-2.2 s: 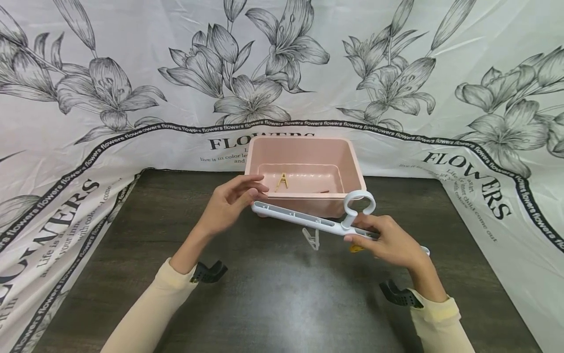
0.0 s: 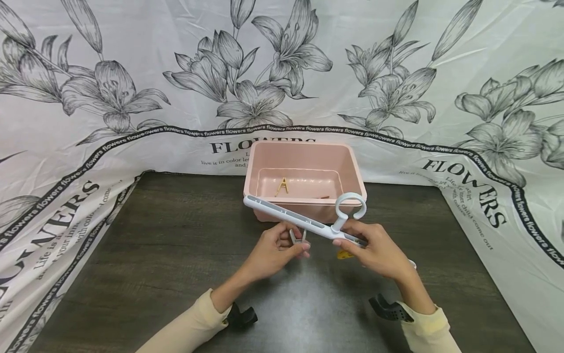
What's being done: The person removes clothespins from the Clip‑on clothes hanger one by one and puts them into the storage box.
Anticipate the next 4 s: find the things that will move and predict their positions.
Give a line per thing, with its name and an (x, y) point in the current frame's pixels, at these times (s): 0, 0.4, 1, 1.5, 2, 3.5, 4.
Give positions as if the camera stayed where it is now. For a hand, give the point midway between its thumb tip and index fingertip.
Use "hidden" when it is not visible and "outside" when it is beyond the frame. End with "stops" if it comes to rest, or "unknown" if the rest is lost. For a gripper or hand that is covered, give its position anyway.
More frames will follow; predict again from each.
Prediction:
white clothespin: (299, 239) (293, 237) (288, 237) (283, 235) (278, 233) (275, 230) (260, 222)
left hand: (302, 244) (301, 241) (296, 242) (294, 241) (288, 239) (279, 236) (265, 226)

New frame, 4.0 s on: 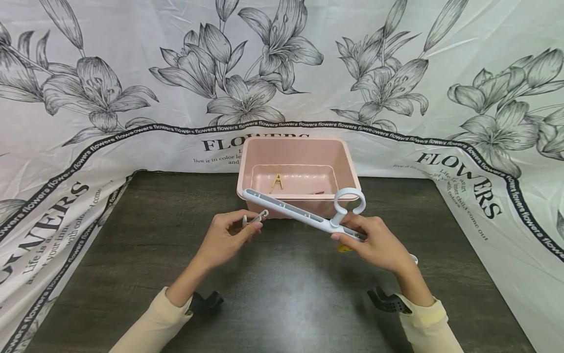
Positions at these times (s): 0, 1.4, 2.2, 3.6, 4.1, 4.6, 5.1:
white clothespin: (254, 220) (238, 174) (251, 161) (269, 193) stops
left hand: (258, 223) (243, 178) (253, 167) (268, 153) (263, 160) (268, 177) (284, 201)

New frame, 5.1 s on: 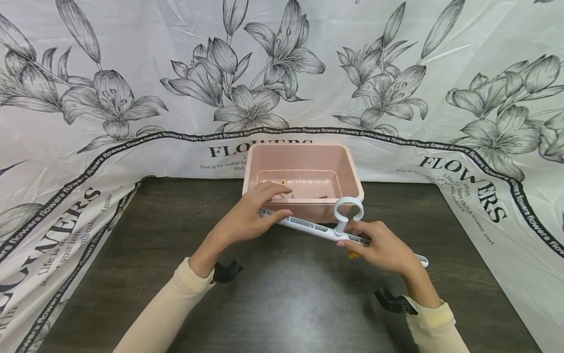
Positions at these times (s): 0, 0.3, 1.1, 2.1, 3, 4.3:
pale blue clip-on clothes hanger: (337, 235) (335, 237) (327, 247) (292, 244) (277, 238) (270, 238)
pink clothespin: hidden hidden hidden (337, 256) (329, 245) (324, 244)
left hand: (288, 204) (295, 220) (297, 248) (264, 247) (254, 244) (251, 248)
right hand: (339, 245) (337, 247) (328, 254) (335, 240) (347, 229) (347, 241)

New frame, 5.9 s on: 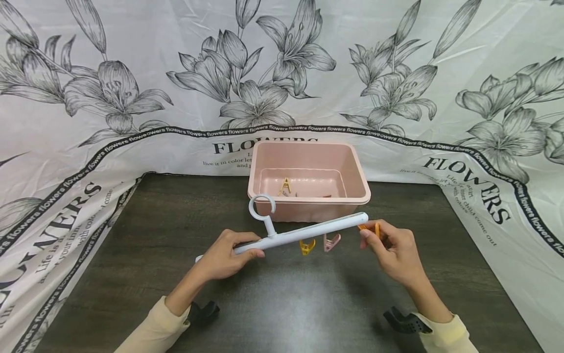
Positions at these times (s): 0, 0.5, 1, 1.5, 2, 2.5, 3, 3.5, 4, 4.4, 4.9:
pale blue clip-on clothes hanger: (273, 240) (274, 238) (273, 238) (272, 238) (267, 233) (264, 232) (265, 234) stops
orange clothespin: (371, 228) (370, 227) (375, 227) (375, 223) (368, 224) (372, 222) (375, 206) (367, 193) (362, 183) (357, 178) (351, 171)
pink clothespin: (331, 242) (330, 239) (332, 236) (331, 235) (324, 230) (320, 230) (321, 233) (321, 234) (322, 236) stops
left hand: (263, 253) (263, 252) (261, 245) (261, 246) (256, 240) (252, 239) (254, 241) stops
right hand: (360, 232) (360, 228) (363, 232) (362, 226) (360, 227) (365, 226) (368, 210) (363, 197) (357, 188) (351, 183) (345, 175)

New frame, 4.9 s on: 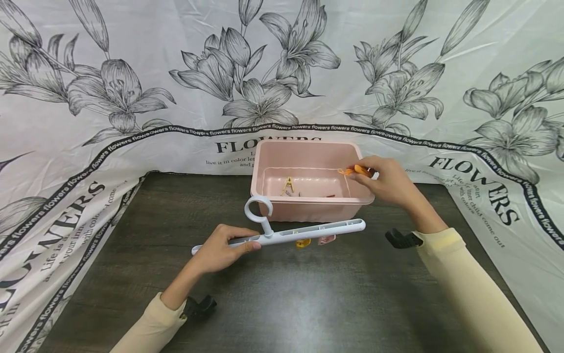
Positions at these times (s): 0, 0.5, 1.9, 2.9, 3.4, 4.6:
right hand: (349, 175) (344, 171) (351, 177) (354, 192) (357, 201) (333, 234)

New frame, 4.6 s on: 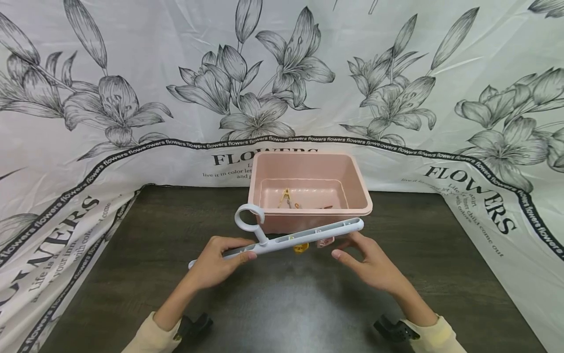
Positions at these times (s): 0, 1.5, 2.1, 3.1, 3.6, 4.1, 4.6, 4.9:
pink clothespin: (325, 242) (336, 245) (339, 244) (341, 238) (339, 232) (340, 231) stops

